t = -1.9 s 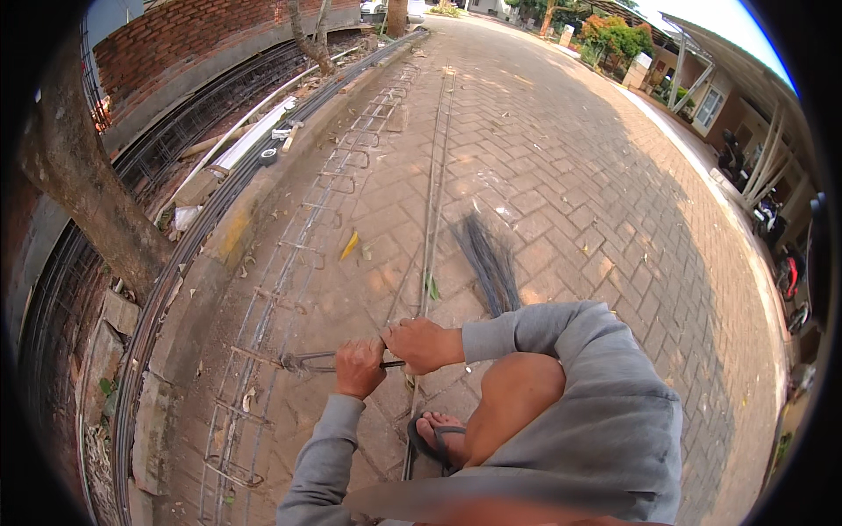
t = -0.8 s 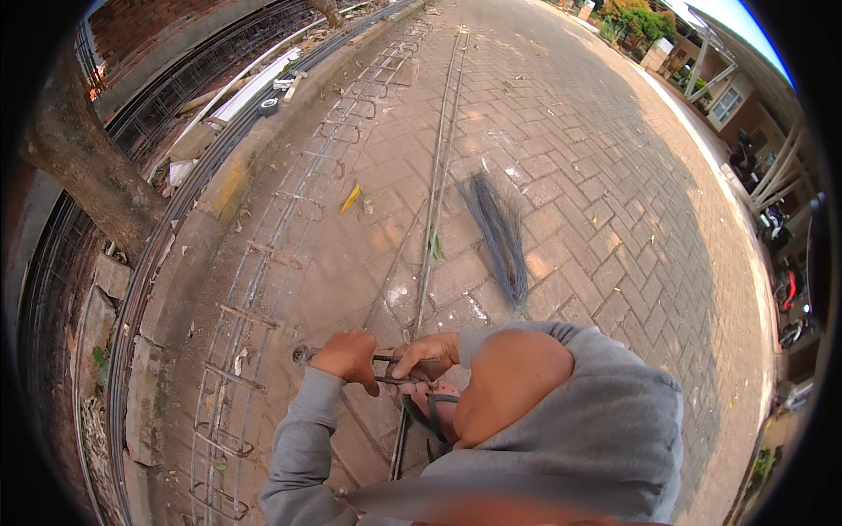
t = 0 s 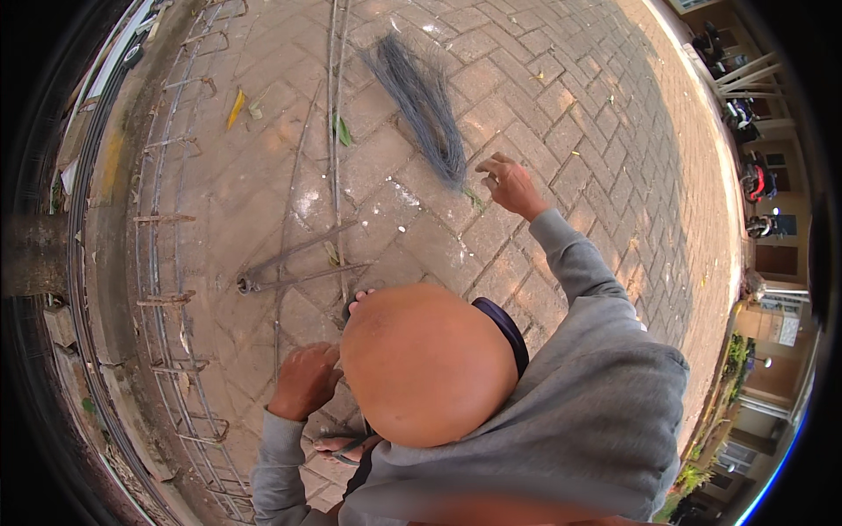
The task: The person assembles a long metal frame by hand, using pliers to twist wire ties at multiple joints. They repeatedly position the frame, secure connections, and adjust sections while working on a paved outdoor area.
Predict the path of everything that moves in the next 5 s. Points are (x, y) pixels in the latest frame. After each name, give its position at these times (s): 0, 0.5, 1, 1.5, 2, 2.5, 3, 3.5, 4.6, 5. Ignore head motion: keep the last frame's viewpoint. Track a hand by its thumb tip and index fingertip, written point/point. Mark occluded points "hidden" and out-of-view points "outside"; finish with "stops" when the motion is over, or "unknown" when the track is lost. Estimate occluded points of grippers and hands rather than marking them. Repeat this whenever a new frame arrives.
thin tie wire strand: hidden hidden hidden hidden hidden (511, 259) outside hidden (80, 454) (94, 433)
left hand: (335, 371)/(338, 347) (250, 446)/(242, 411) (225, 423)/(215, 383) (218, 428)/(204, 388) (215, 427)/(199, 386) (244, 430)/(234, 390) (168, 447)/(82, 414) unknown
right hand: (483, 181)/(480, 167) (462, 198)/(464, 193) (470, 183)/(467, 172) (459, 178)/(459, 169) (457, 174)/(456, 170) (541, 349)/(541, 346) unknown

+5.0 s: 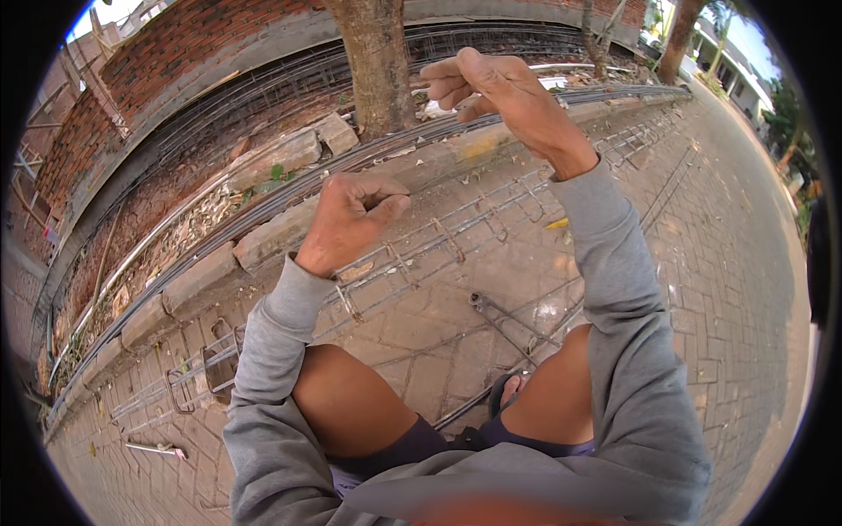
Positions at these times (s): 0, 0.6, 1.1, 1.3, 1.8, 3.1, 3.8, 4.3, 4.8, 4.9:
thin tie wire strand: (418, 192) (433, 182) (410, 147) (408, 148) (406, 145) (432, 188) (405, 154) (416, 151) (402, 155) (404, 154)
left hand: (405, 203)/(404, 200) (436, 197)/(434, 198) (402, 159)/(405, 166) (398, 158)/(401, 163) (396, 157)/(397, 165) (433, 203)/(433, 207) (397, 161)/(402, 174) (400, 167)/(404, 173) (401, 159)/(394, 161) (401, 159)/(395, 162)
right hand: (457, 79)/(430, 89) (419, 90)/(402, 125) (418, 133)/(422, 138) (418, 140)/(423, 146) (416, 128)/(419, 124) (423, 102)/(410, 114) (415, 159)/(416, 147) (430, 142)/(429, 129) (419, 161)/(418, 151) (418, 162)/(418, 153)

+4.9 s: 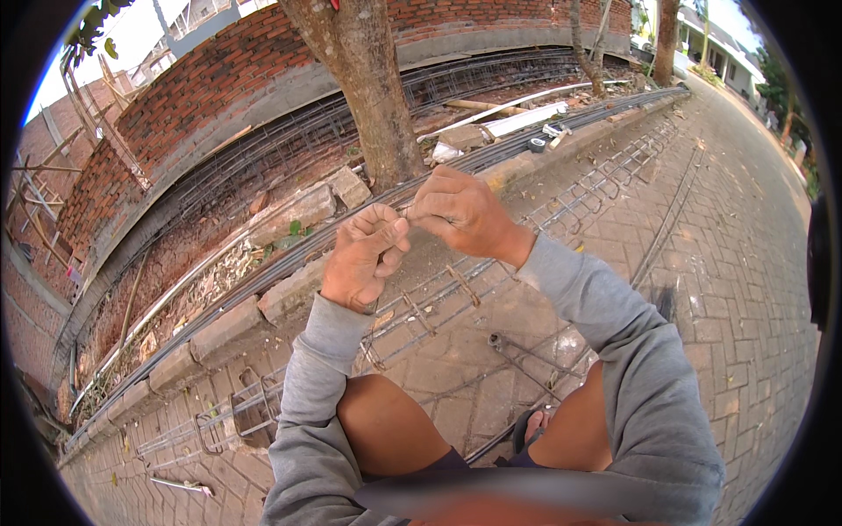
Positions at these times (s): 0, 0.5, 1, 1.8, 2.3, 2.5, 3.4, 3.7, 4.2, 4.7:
thin tie wire strand: (403, 214) (404, 209) (418, 221) (404, 203) (397, 204) (399, 204) (434, 229) (451, 238) (428, 223) (422, 245)
left hand: (400, 220)/(395, 223) (397, 219)/(399, 222) (414, 230)/(412, 234) (389, 212)/(392, 218) (388, 211)/(392, 215) (390, 210)/(393, 214) (422, 235)/(421, 235) (443, 247)/(440, 247) (421, 233)/(420, 237) (413, 246)/(409, 248)
right hand: (417, 220)/(415, 213) (416, 209)/(418, 202) (434, 147)/(417, 161) (419, 201)/(418, 193) (416, 200)/(407, 191) (416, 201)/(410, 194) (447, 135)/(427, 159) (435, 153)/(405, 183) (441, 220)/(438, 205) (427, 241)/(423, 237)

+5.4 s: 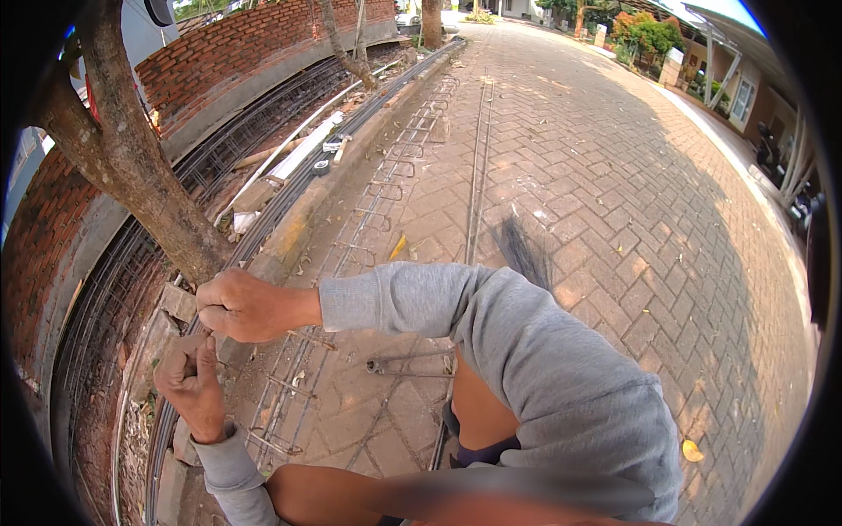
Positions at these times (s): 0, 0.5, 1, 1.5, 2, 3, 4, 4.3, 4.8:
thin tie wire strand: (208, 333) (205, 334) (217, 329) (321, 357) (363, 305) (418, 184) (330, 311) (319, 319) (339, 286)
left hand: (204, 335)/(206, 340) (202, 339)/(203, 347) (212, 346)/(211, 343) (297, 357)/(297, 352) (327, 319)/(319, 317) (351, 255)/(347, 273) (326, 316)/(325, 310) (313, 330)/(313, 322) (327, 288)/(327, 288)
right hand: (212, 330)/(214, 325) (218, 334)/(218, 320) (230, 322)/(224, 311) (354, 373)/(333, 385) (377, 298)/(363, 285) (433, 194)/(424, 221) (333, 326)/(340, 328) (321, 327)/(320, 318) (346, 291)/(346, 280)

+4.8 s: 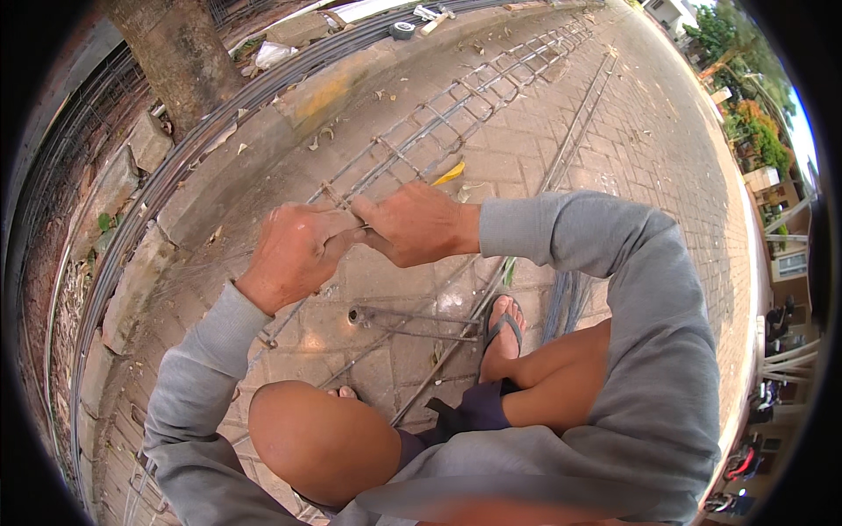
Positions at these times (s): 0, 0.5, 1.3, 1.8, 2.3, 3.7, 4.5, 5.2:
thin tie wire strand: (364, 229) (370, 88) (481, 120) (433, 129) (400, 181) (352, 186) (326, 197) (329, 196)
left hand: (345, 231)/(344, 230) (355, 96)/(347, 89) (366, 244)/(329, 175) (370, 237)/(328, 177) (385, 204)/(383, 187) (293, 225)/(283, 224) (306, 186)/(309, 185) (331, 181)/(331, 179)
right hand: (369, 237)/(376, 218) (392, 93)/(378, 92) (466, 104)/(461, 115) (430, 132)/(417, 130) (414, 179)/(397, 180) (374, 176)/(367, 177) (331, 202)/(344, 201) (334, 204)/(343, 201)

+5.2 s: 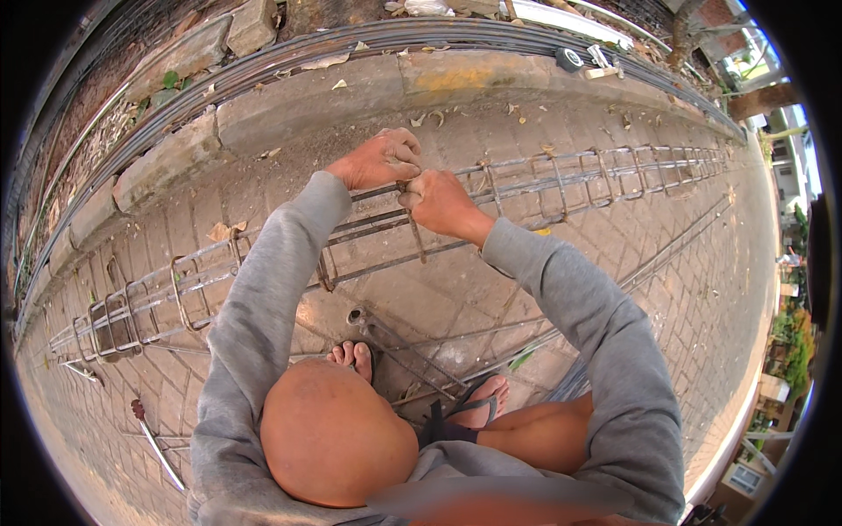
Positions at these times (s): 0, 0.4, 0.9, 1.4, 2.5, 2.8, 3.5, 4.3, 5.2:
left hand: (413, 175)/(415, 171) (425, 177)/(415, 184) (389, 158)/(385, 167) (388, 195)/(395, 201) (389, 189)/(378, 197) (377, 208)/(359, 200) (385, 212)/(364, 208) (393, 192)/(390, 186) (416, 215)/(394, 183)

